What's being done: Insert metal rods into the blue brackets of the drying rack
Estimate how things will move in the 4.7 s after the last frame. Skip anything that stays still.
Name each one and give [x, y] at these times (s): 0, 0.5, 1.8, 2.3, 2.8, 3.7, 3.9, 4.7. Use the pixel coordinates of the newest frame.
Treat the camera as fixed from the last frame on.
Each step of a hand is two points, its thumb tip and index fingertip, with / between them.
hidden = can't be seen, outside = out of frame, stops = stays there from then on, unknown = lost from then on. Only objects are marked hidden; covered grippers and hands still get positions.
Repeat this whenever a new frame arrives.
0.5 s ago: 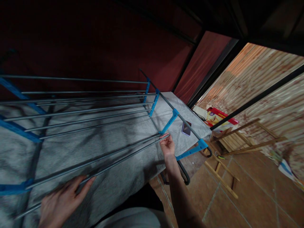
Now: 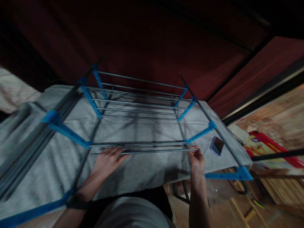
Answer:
grey metal rod: [147, 152] [148, 152] hidden [145, 149] [147, 150] [162, 133] [181, 119] [139, 144]

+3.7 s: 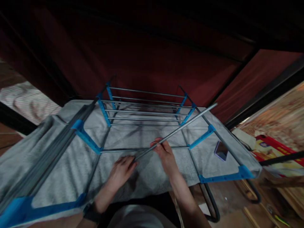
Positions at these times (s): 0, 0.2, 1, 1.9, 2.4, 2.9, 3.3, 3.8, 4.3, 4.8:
grey metal rod: [166, 138] [181, 124] [145, 149] [139, 159] [144, 125] [173, 126] [151, 146] [150, 151] [152, 153] [152, 153]
left hand: [136, 163]/[136, 161] [138, 163]/[139, 157] [145, 169]/[153, 162] [140, 162]/[142, 157] [145, 165]/[149, 158] [152, 157]/[151, 145] [133, 155]/[136, 149] [130, 157]/[132, 154] [132, 158]/[132, 157] [132, 161]/[132, 158]
right hand: [159, 143]/[157, 141] [170, 133]/[169, 129] [158, 152]/[151, 148] [155, 156]/[151, 154] [162, 144]/[160, 144] [161, 133]/[158, 134] [165, 139]/[165, 138] [187, 144]/[188, 144] [196, 144]/[195, 144] [194, 144]/[194, 144]

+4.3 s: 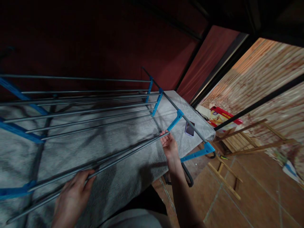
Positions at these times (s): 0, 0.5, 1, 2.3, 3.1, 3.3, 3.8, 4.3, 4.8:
grey metal rod: [121, 159] [121, 160] [121, 161] [120, 167] [125, 161] [121, 162] [116, 163] [120, 162] [121, 165]
left hand: [93, 177]/[94, 174] [93, 180]/[94, 176] [97, 181]/[96, 176] [106, 182]/[104, 176] [102, 175]/[102, 172] [96, 176]/[97, 173] [90, 181]/[91, 177] [95, 181]/[95, 178] unknown
right hand: [168, 133]/[167, 132] [166, 133]/[166, 133] [167, 133]/[168, 134] [170, 135]/[170, 136] [173, 138]/[172, 138] [170, 136]/[170, 137] [165, 134]/[165, 135] [171, 133]/[168, 136] [171, 133]/[167, 139]

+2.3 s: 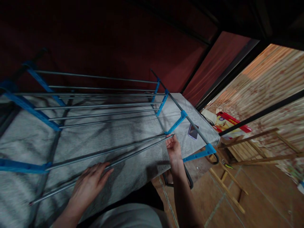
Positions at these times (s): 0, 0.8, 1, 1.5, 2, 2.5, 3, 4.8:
grey metal rod: [123, 159] [128, 155] [124, 156] [120, 155] [124, 155] [124, 158] [124, 155] [128, 154]
left hand: [110, 170]/[109, 166] [107, 164]/[107, 161] [102, 164]/[103, 162] [97, 168]/[97, 165] [100, 168]/[101, 167] unknown

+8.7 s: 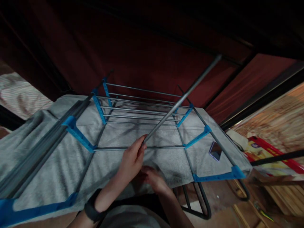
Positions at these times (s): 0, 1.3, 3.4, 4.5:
grey metal rod: [161, 122] [143, 155] [147, 154] [146, 151]
left hand: [145, 146]/[147, 138] [130, 160]/[135, 155] [117, 158]/[124, 153] [127, 158]/[132, 155]
right hand: [141, 169]/[138, 171] [192, 143]/[191, 145] [195, 144]/[196, 149] [186, 142]/[187, 143]

